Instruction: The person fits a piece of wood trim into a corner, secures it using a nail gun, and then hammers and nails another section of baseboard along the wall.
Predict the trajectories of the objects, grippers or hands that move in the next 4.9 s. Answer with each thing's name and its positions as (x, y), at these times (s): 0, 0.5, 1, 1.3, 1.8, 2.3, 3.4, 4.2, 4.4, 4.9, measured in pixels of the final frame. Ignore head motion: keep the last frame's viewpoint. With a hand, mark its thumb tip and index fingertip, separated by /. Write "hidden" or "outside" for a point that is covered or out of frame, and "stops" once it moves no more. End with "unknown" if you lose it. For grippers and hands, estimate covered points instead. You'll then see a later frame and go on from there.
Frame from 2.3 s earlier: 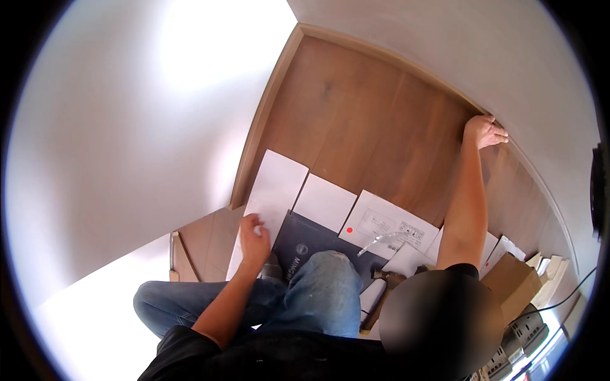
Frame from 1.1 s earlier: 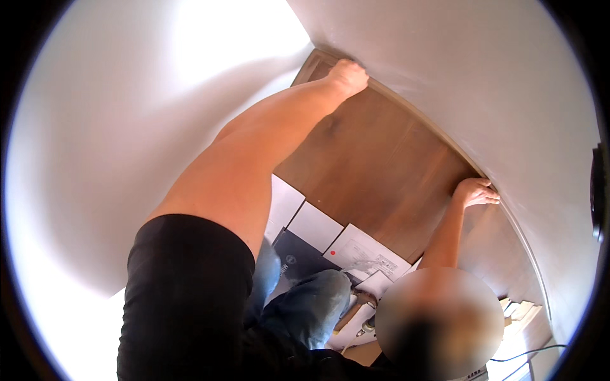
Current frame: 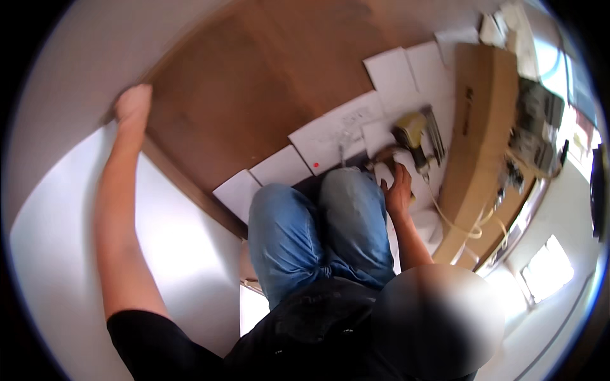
claw hammer with wooden handle: (387, 160) (361, 107) (111, 95) (111, 86) (98, 101) (220, 61) (359, 92) stops
yellow-green pneumatic nail gun: (417, 138) (417, 138) (417, 138) (417, 138) (417, 138) (417, 138) (412, 112) (184, 108) stops
left hand: (142, 95)/(142, 98) (160, 88)/(163, 86) (172, 62)/(173, 58) (166, 64)/(166, 60) (141, 85)/(140, 81) (134, 108)/(134, 114) (139, 113)/(142, 112) (139, 111)/(142, 112) (139, 111)/(142, 112) (141, 100)/(143, 102)
right hand: (390, 181)/(403, 166) (337, 111)/(353, 92) (109, 101)/(114, 77) (113, 91)/(116, 78) (103, 100)/(105, 90) (204, 77)/(211, 67) (400, 136)/(418, 111) (194, 114)/(178, 104) (194, 114)/(179, 104) (192, 108)/(174, 95)

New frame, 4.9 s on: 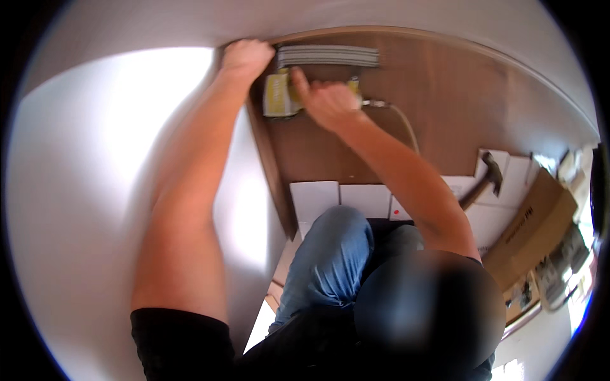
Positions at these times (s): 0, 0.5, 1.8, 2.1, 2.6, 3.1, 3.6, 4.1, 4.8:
claw hammer with wooden handle: (482, 185) (482, 185) (548, 181) (565, 116) (504, 167) (447, 240) stops
yellow-green pneumatic nail gun: (310, 88) (500, 200) (508, 212) (508, 212) (508, 212) (508, 212) (503, 200) (473, 104) (468, 96)
left hand: (259, 56)/(257, 58) (242, 57)/(238, 60) (408, 41)/(404, 41) (414, 46)/(412, 47) (419, 41)/(411, 38) (415, 39)/(410, 39) (417, 43)/(412, 44) stops
right hand: (312, 96)/(300, 72) (478, 200)/(504, 193) (525, 144)/(527, 146) (540, 60)/(536, 65) (479, 171)/(500, 166) (466, 225)/(482, 225) (500, 196)/(494, 192) (465, 109)/(466, 93) (455, 98)/(458, 87)

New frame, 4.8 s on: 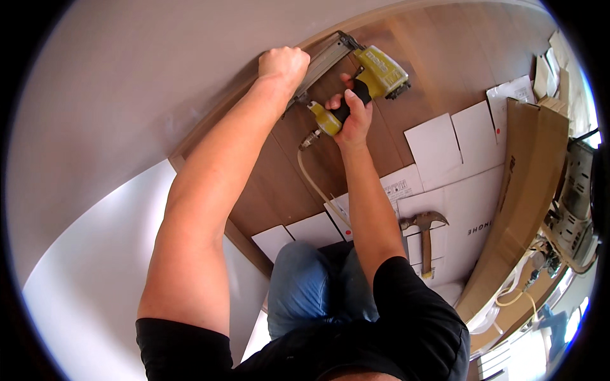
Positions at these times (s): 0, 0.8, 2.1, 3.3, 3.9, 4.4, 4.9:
claw hammer with wooden handle: (426, 240) (426, 240) (426, 240) (426, 240) (426, 240) (426, 240) (452, 210)
yellow-green pneumatic nail gun: (355, 84) (470, 173) (463, 151) (463, 154) (467, 158) (459, 165) (469, 174)
left hand: (291, 66)/(291, 69) (309, 55)/(308, 56) (297, 256)/(297, 252) (272, 259)/(278, 254) (280, 266)/(280, 262) (265, 261)/(270, 258) (271, 257)/(272, 252)
right hand: (348, 93)/(353, 79) (457, 192)/(475, 165) (453, 164)/(470, 142) (453, 172)/(470, 147) (457, 177)/(473, 154) (443, 178)/(462, 161) (471, 178)/(480, 164)

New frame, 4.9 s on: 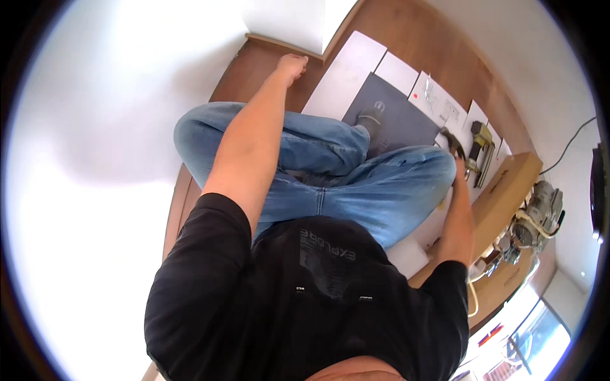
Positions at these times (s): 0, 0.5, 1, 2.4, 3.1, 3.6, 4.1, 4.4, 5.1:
claw hammer with wooden handle: (455, 148) (378, 96) (308, 89) (307, 89) (316, 96) (303, 89) (357, 90) (353, 86) (369, 97)
short wood trim piece: (284, 47) (272, 49) stops
left hand: (319, 56)/(316, 58) (299, 57)/(295, 64) (290, 59)/(287, 68) (290, 57)/(285, 67) (289, 57)/(285, 65) (287, 57)/(282, 66) (284, 57)/(279, 65) (280, 59)/(276, 66) (294, 60)/(288, 66)
right hand: (458, 158)/(463, 161) (393, 122)/(393, 112) (308, 102)/(314, 96) (309, 98)/(313, 93) (318, 105)/(322, 100) (307, 99)/(310, 94) (361, 96)/(365, 91) (354, 87)/(360, 81) (302, 69)/(311, 70)

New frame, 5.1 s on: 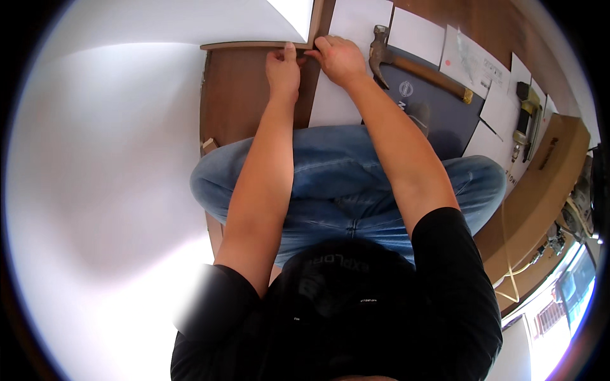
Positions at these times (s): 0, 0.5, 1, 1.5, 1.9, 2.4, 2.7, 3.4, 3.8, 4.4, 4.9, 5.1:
claw hammer with wooden handle: (408, 66) (408, 66) (408, 66) (408, 67) (418, 94) stops
yellow-green pneumatic nail gun: (527, 114) (527, 114) (527, 114) (527, 114) (527, 114) (536, 119) (538, 81) (474, 56) (443, 13) (374, 23) stops
short wood trim piece: (255, 45) (276, 36) (279, 34) (268, 35) (272, 32) (250, 44) stops
left hand: (293, 43)/(288, 50) (311, 31)/(276, 52) (305, 32)/(277, 51) (307, 31)/(285, 49) (304, 32)/(281, 53) (313, 32)/(290, 53) stops
right hand: (308, 52)/(321, 49) (316, 50)/(315, 48) (320, 57)/(320, 51) (409, 82)/(413, 68) (510, 116)/(508, 106) (532, 119)/(529, 113) (538, 84)/(540, 81) (468, 73)/(462, 52) (442, 33)/(430, 15) (377, 43)/(364, 30) stops

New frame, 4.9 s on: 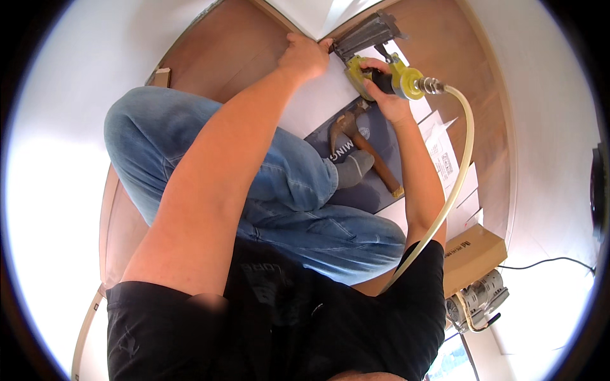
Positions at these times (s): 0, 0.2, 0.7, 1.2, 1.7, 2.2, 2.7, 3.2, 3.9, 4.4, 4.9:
yellow-green pneumatic nail gun: (377, 67) (382, 67) (385, 65) (409, 99) (443, 151) (445, 165) (446, 141) (437, 173) (407, 189) (393, 174) (294, 260)
short wood trim piece: (278, 17) (276, 14) (274, 16) (269, 10) (271, 7) (292, 40) stops
long wooden baseboard strip: (162, 77) (162, 77) (162, 77) (162, 77) (162, 77) (162, 77) (162, 77) (162, 77) (162, 77) (165, 177) (134, 191)
left hand: (328, 42)/(297, 47) (328, 41)/(295, 45) (328, 43)/(296, 46) (327, 38)/(289, 39) (333, 35)/(287, 32) (315, 48)/(295, 42) unknown
right hand: (366, 82)/(366, 66) (368, 84)/(368, 65) (370, 83)/(369, 64) (388, 107)/(394, 87) (408, 139)/(416, 125) (407, 140)/(414, 126) (413, 116)/(423, 107) (397, 148)/(405, 141) (424, 185)/(431, 166) (421, 180)/(434, 158) (372, 167)/(383, 137)

